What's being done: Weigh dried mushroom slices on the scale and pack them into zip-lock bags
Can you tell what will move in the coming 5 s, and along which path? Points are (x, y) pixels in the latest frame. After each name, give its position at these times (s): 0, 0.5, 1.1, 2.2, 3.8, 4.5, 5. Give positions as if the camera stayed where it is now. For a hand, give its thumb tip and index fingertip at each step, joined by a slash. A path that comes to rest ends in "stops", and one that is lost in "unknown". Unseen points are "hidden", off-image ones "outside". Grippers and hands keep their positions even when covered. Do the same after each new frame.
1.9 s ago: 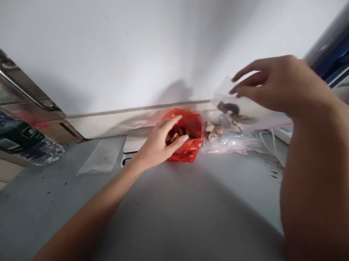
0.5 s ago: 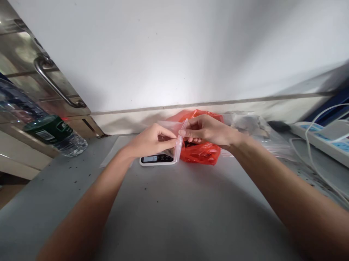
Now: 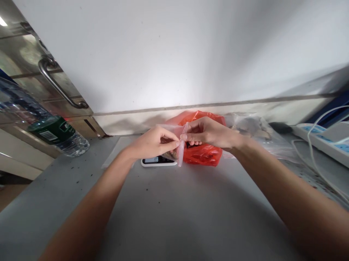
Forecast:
clear zip-lock bag: (170, 145) (168, 132) (180, 116) (213, 130) (182, 130) (157, 140) (95, 125)
left hand: (184, 145)/(181, 161) (168, 129)/(166, 139) (164, 114)/(164, 117) (211, 106)/(204, 117) (176, 126)/(164, 133) (154, 132)/(144, 136) (97, 138)/(95, 139)
right hand: (175, 143)/(187, 146) (187, 132)/(181, 136) (186, 133)/(179, 119) (227, 137)/(211, 131) (199, 126)/(189, 121) (175, 128)/(175, 121) (129, 114)/(125, 117)

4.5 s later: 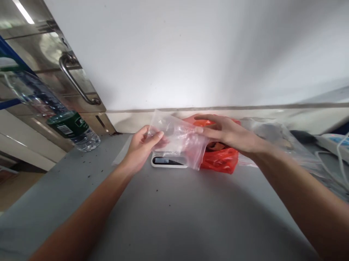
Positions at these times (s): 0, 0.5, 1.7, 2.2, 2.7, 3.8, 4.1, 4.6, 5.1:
clear zip-lock bag: (179, 141) (115, 121) (127, 154) (140, 150) stops
clear zip-lock bag: hidden hidden hidden (265, 141) (274, 145) (183, 132) (186, 141) (185, 141) (186, 136)
left hand: (169, 132)/(158, 135) (110, 134)/(107, 134) (133, 147)/(136, 144) (203, 147)/(205, 151) (215, 152)/(216, 157) (169, 120)/(166, 122) (188, 136)/(182, 139) (192, 145)/(186, 159) (177, 133)/(176, 143)
right hand: (191, 129)/(190, 122) (144, 112)/(139, 115) (162, 157)/(159, 162) (259, 119)/(255, 122) (257, 133)/(272, 125) (201, 140)/(216, 141) (194, 140)/(209, 142) (187, 142)/(199, 146) (195, 141)/(212, 140)

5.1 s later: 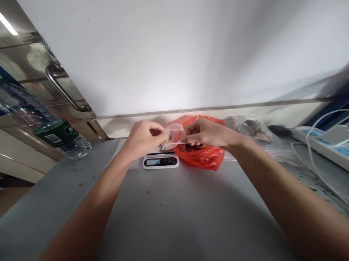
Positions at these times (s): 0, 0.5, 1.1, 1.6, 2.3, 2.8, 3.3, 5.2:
clear zip-lock bag: (171, 138) (172, 140) (177, 139) (182, 123) (216, 103) (164, 131) (112, 149) (137, 161)
left hand: (164, 136)/(163, 145) (171, 133)/(171, 142) (171, 130)/(174, 136) (163, 115)/(163, 119) (209, 88)/(209, 89) (151, 118)/(147, 128) (105, 138)/(105, 151) (210, 161)/(202, 157)
right hand: (181, 142)/(196, 141) (180, 131)/(179, 138) (185, 146)/(176, 138) (201, 134)/(194, 130) (219, 134)/(220, 127) (181, 128)/(188, 125) (121, 144)/(117, 147) unknown

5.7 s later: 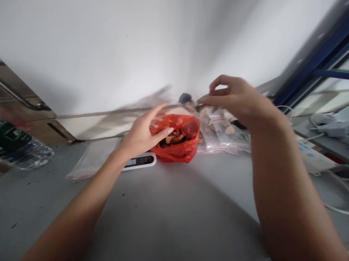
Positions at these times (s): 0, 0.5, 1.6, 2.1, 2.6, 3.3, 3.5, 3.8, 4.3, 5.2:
clear zip-lock bag: (197, 112) (162, 129) (136, 149) (135, 148) (135, 140) (161, 120) (172, 120) (187, 108) (161, 120) (83, 160)
left hand: (171, 129)/(170, 111) (148, 116)/(143, 115) (155, 145)/(148, 153) (144, 143)/(142, 151) (141, 132)/(140, 140) (144, 107)/(146, 107) (162, 102)/(162, 104) (183, 88)/(181, 89) (142, 109)/(138, 120) (76, 155)/(79, 160)
right hand: (198, 103)/(208, 98) (160, 109)/(160, 130) (147, 146)/(156, 146) (150, 142)/(162, 145) (150, 139)/(142, 141) (195, 135)/(185, 136) (202, 127)/(197, 129) (195, 133)/(191, 129) (174, 117)/(177, 109) (83, 173)/(89, 175)

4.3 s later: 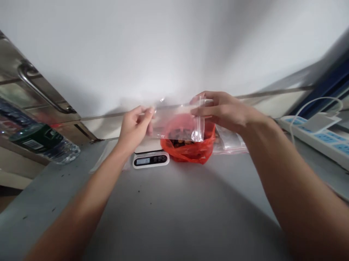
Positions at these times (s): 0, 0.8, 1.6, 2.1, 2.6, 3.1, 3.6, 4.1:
clear zip-lock bag: (176, 120) (115, 155) (123, 158) (108, 156) stops
clear zip-lock bag: hidden hidden hidden (236, 133) (236, 133) (235, 131) (247, 119) (190, 134)
left hand: (154, 109)/(151, 120) (98, 153)/(100, 157) (118, 158)/(128, 148) (170, 140)/(175, 141) (200, 143)/(190, 146) (190, 137)/(189, 141) (193, 132)/(192, 124) (173, 112)/(162, 116)
right hand: (188, 116)/(191, 107) (104, 169)/(108, 171) (134, 173)/(128, 179) (223, 124)/(218, 123) (232, 132)/(223, 119) (226, 129)/(216, 119) (246, 103)/(237, 83) (185, 113)/(200, 95)

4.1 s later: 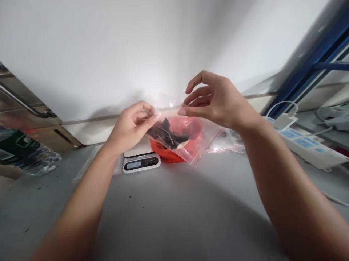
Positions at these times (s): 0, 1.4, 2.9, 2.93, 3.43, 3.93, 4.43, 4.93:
clear zip-lock bag: (180, 134) (139, 135) (155, 129) (153, 128) (165, 120) (175, 111) (176, 95) (101, 129)
left hand: (163, 114)/(153, 118) (142, 134)/(137, 142) (146, 115)/(149, 125) (143, 113)/(146, 120) (148, 109)/(147, 114) (174, 99)/(175, 105) (152, 87)/(155, 96) (83, 151)/(84, 159)
right hand: (175, 115)/(187, 98) (162, 139)/(177, 137) (163, 141)/(154, 120) (162, 140)/(153, 116) (187, 127)/(180, 126) unknown

